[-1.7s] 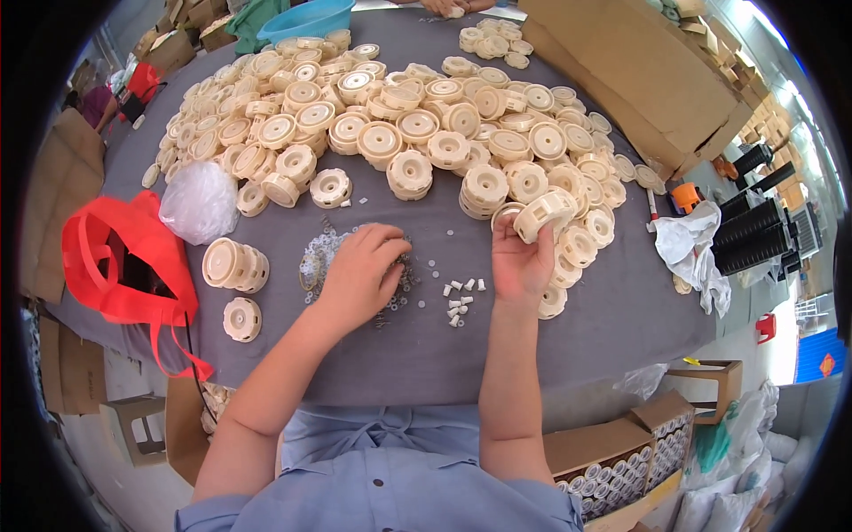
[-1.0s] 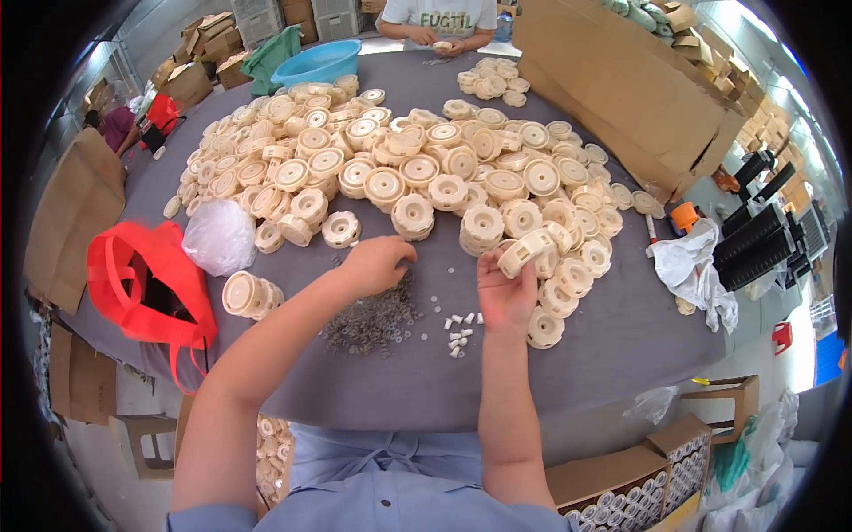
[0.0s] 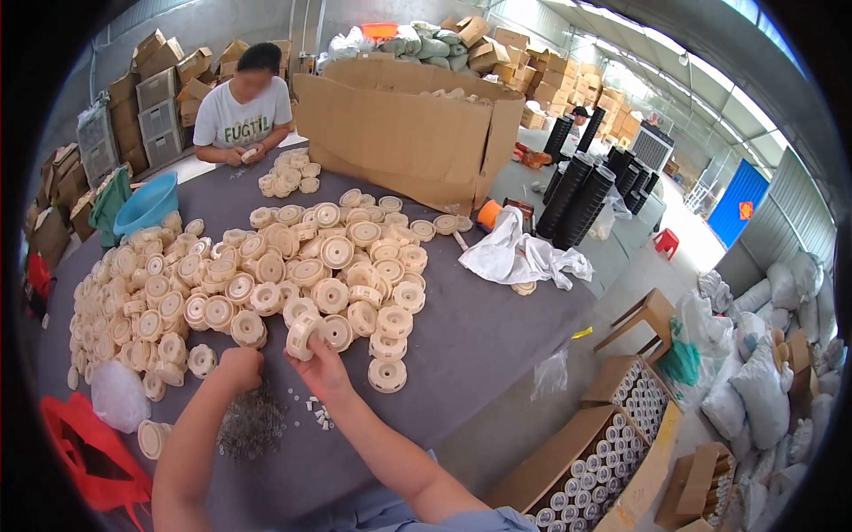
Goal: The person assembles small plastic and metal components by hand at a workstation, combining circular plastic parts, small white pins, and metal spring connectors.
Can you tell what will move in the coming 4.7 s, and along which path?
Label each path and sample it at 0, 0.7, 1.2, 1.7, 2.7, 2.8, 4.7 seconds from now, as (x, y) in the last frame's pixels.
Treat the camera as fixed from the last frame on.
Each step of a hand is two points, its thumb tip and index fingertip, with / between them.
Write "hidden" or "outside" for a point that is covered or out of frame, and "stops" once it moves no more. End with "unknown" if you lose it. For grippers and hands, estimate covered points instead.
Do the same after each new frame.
cream round plastic wheel part: (304, 335) (310, 349) (332, 343) (326, 346) (346, 326) (347, 320) (323, 342)
left hand: (252, 379)/(255, 376) (254, 395)/(253, 385) (281, 409)/(278, 393) (321, 428)/(321, 417) (323, 422)/(325, 408) (317, 418)/(319, 405) (202, 403)/(204, 398)
right hand: (315, 336)/(304, 322) (317, 347)/(306, 339) (334, 343)/(325, 337) (330, 343)/(325, 344) (352, 326)/(342, 314) (357, 323)/(347, 312) (331, 339)/(315, 333)

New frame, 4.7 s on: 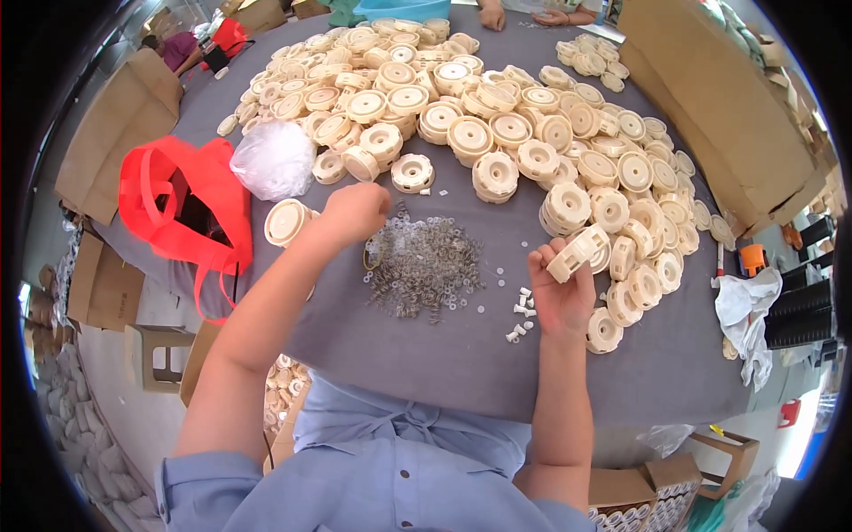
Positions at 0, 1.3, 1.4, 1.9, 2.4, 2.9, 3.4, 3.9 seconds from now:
cream round plastic wheel part: (578, 253) (561, 245) (563, 245) (552, 251) (456, 259) (430, 296) (422, 300) (416, 307)
left hand: (376, 213)/(381, 209) (372, 230)/(374, 223) (372, 232)/(374, 224) (378, 231)/(381, 225) (433, 258)/(432, 248) (422, 285)/(426, 274) (412, 289)/(416, 278) (409, 292)/(412, 279)
right hand: (589, 257)/(577, 237) (574, 248)/(562, 229) (574, 249)/(563, 230) (556, 254)/(554, 230) (454, 269)/(460, 242) (440, 306)/(443, 280) (434, 301)/(438, 282) (429, 308)/(434, 289)

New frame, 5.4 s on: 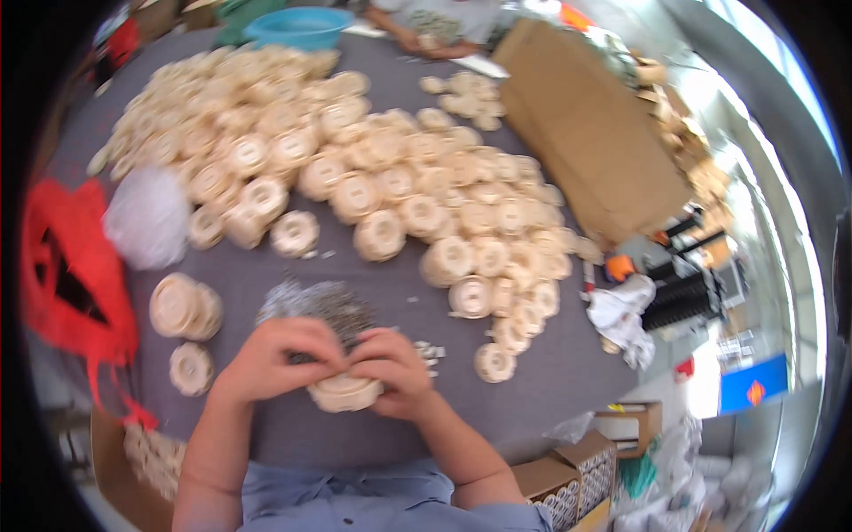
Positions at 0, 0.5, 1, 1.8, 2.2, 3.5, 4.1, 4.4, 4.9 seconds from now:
cream round plastic wheel part: (345, 391) (334, 367) (336, 357) (329, 360) (323, 375) (345, 374) (351, 371) stops
left hand: (331, 373)/(339, 367) (321, 399)/(332, 356) (332, 383)/(332, 339) (316, 352)/(320, 335) (311, 360)/(314, 352) (340, 398)/(342, 359) (345, 389)/(346, 361) stops
right hand: (352, 384)/(352, 371) (340, 368)/(346, 352) (343, 360)/(351, 343) (338, 364)/(344, 346) (331, 377)/(336, 361) (350, 368)/(359, 357) stops

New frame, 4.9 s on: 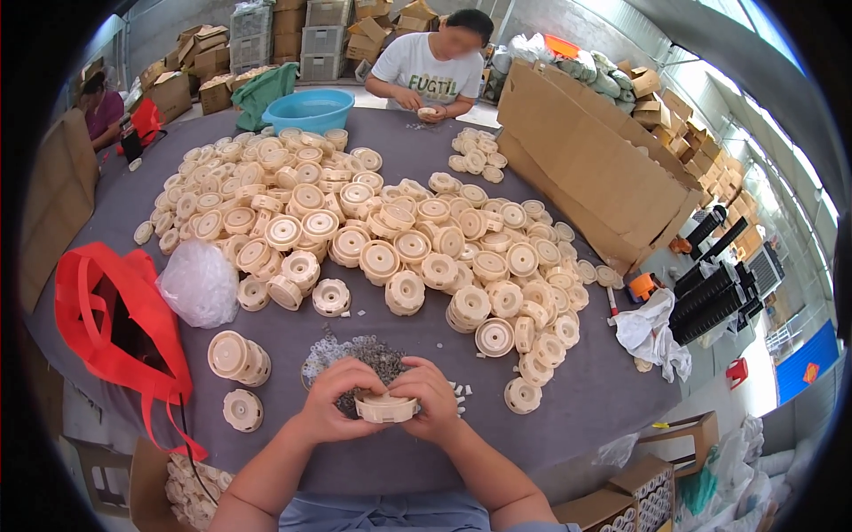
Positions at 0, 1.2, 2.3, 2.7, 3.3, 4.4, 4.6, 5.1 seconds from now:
cream round plastic wheel part: (386, 407) (379, 405) (391, 427) (396, 425) (394, 422) (377, 379) (378, 384) (238, 402)
left hand: (384, 421)/(379, 392) (373, 425)/(375, 395) (379, 430)/(386, 409) (386, 430)/(389, 409) (389, 433)/(390, 406) (374, 391)/(365, 373) (373, 402)/(361, 382) (248, 407)/(220, 382)
right hand: (387, 404)/(395, 392) (385, 405)/(389, 392) (388, 421)/(395, 404) (393, 421)/(402, 405) (390, 423)/(398, 402) (389, 406)/(384, 371) (405, 394)/(399, 363) (409, 375)/(403, 352)

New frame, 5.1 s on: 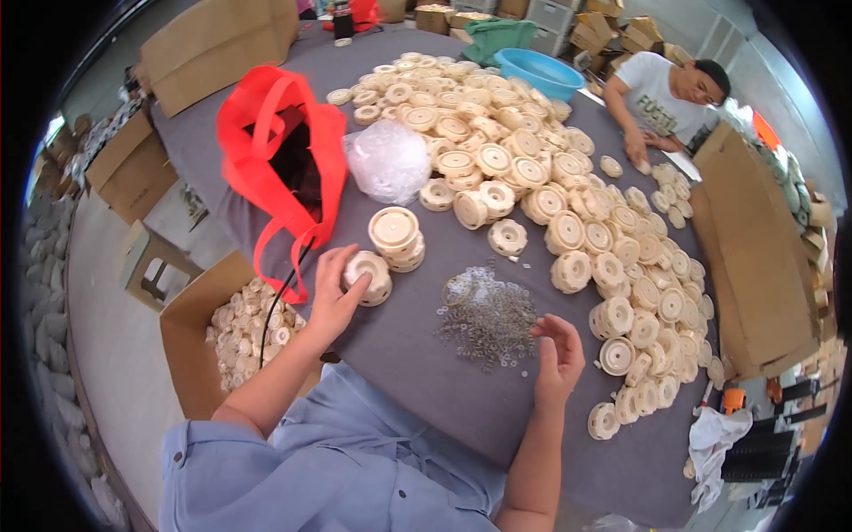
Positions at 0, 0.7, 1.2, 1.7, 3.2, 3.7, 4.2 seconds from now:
small white plastic pin: hidden hidden hidden hidden (605, 330) (590, 332) (583, 327)
left hand: (372, 285)/(360, 250) (483, 295)/(499, 274) (493, 273)/(508, 259) (484, 252)/(496, 236) (527, 357)/(537, 352) (486, 286)/(497, 283) (444, 266)/(453, 262)
right hand: (540, 340)/(548, 318) (628, 352)/(639, 341) (563, 360)/(565, 352) (557, 321)/(559, 312) (610, 334)/(611, 325) (598, 335)/(595, 327) (591, 330)/(589, 322)

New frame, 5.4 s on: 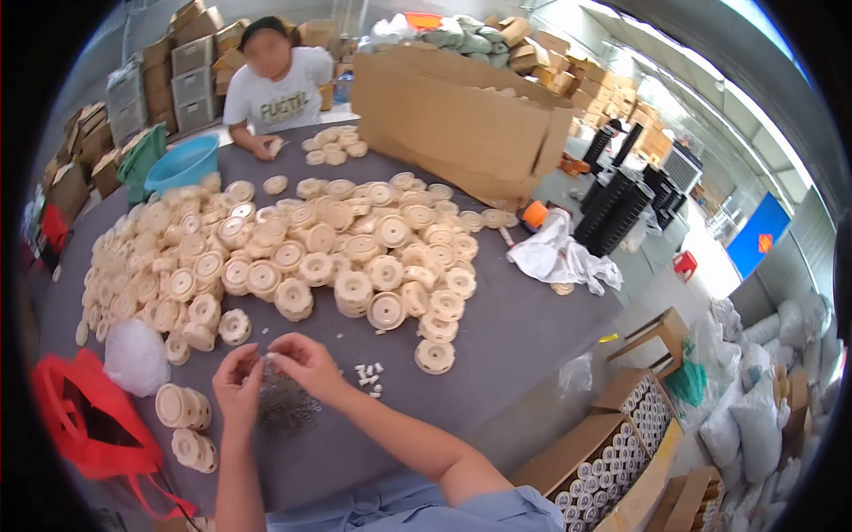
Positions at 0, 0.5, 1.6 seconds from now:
small white plastic pin: (270, 356) (359, 302) (340, 312)
left hand: (255, 366)/(254, 359) (305, 384)/(305, 376) (250, 447)/(244, 442)
right hand: (282, 354)/(280, 346) (367, 299)/(363, 295) (345, 306)/(340, 304)

